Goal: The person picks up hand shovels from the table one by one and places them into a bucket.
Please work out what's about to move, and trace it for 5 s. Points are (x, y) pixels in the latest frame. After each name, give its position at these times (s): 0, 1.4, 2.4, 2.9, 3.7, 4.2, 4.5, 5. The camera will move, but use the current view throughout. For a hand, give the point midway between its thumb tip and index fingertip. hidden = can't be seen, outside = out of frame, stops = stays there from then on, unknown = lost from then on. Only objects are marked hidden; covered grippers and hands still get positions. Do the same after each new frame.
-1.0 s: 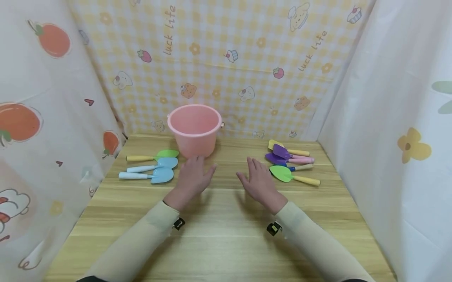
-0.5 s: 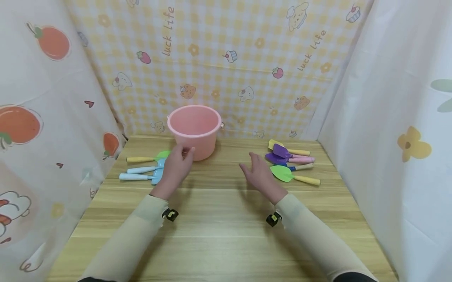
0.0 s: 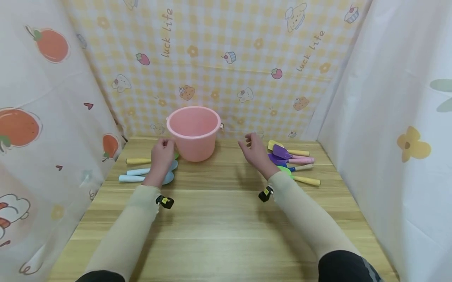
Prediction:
pink plastic bucket: (194, 133) (193, 133) (206, 137) (215, 146) (228, 158) stops
left hand: (168, 140) (164, 124) (176, 122) (187, 126) (203, 133) stops
right hand: (239, 139) (212, 114) (227, 121) (238, 135) (252, 153) (253, 156) stops

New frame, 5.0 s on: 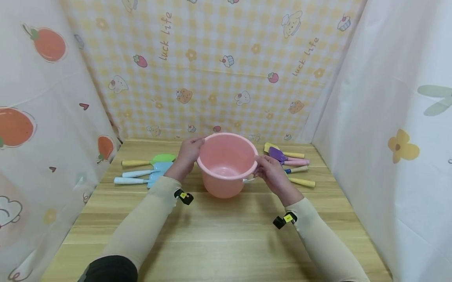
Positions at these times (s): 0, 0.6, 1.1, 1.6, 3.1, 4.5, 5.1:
green shovel with yellow handle: (290, 179) (290, 179) (290, 179) (290, 179) (290, 179) (288, 166) (287, 155)
right hand: (251, 160) (277, 163) (292, 170) (294, 177) (292, 182) (289, 169) (290, 160)

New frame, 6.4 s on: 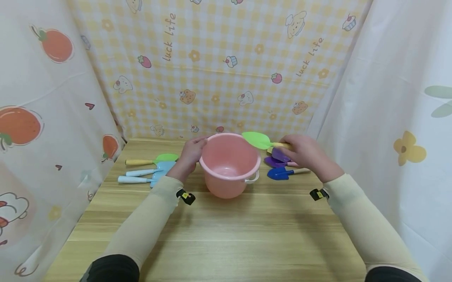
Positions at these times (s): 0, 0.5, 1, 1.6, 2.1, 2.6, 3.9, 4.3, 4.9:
green shovel with yellow handle: (272, 145) (263, 144) (258, 147) (248, 153) (244, 155) (238, 160) (233, 167) (234, 169) (236, 171)
right hand: (276, 149) (268, 149) (262, 151) (253, 157) (249, 158) (244, 162) (235, 162) unknown

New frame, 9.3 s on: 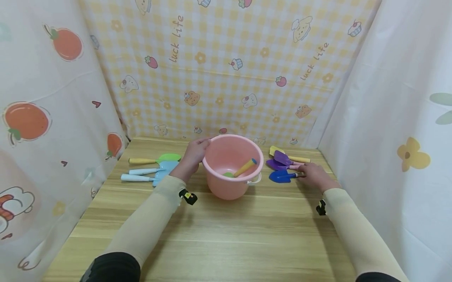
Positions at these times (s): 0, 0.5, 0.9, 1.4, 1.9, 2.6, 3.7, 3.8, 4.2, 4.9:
dark blue shovel with wooden handle: (290, 176) (290, 176) (290, 176) (290, 176) (290, 177) (289, 176) (285, 174) (285, 173) (285, 171) (286, 165)

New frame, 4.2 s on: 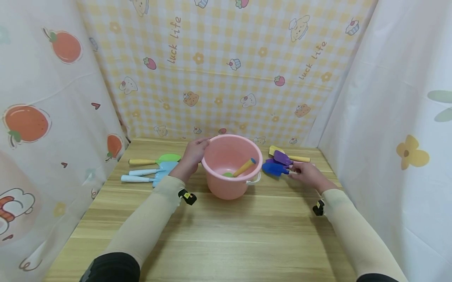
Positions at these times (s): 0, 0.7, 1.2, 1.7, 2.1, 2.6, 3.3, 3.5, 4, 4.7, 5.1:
dark blue shovel with wooden handle: (284, 171) (285, 165) (284, 160) (283, 156) (282, 153) (281, 149) (278, 146) (276, 146) (273, 148) (268, 150) (264, 150)
right hand: (289, 176) (290, 170) (289, 168) (288, 163) (288, 160) (286, 157) (285, 154) (283, 154) (280, 155) (275, 156) (272, 156)

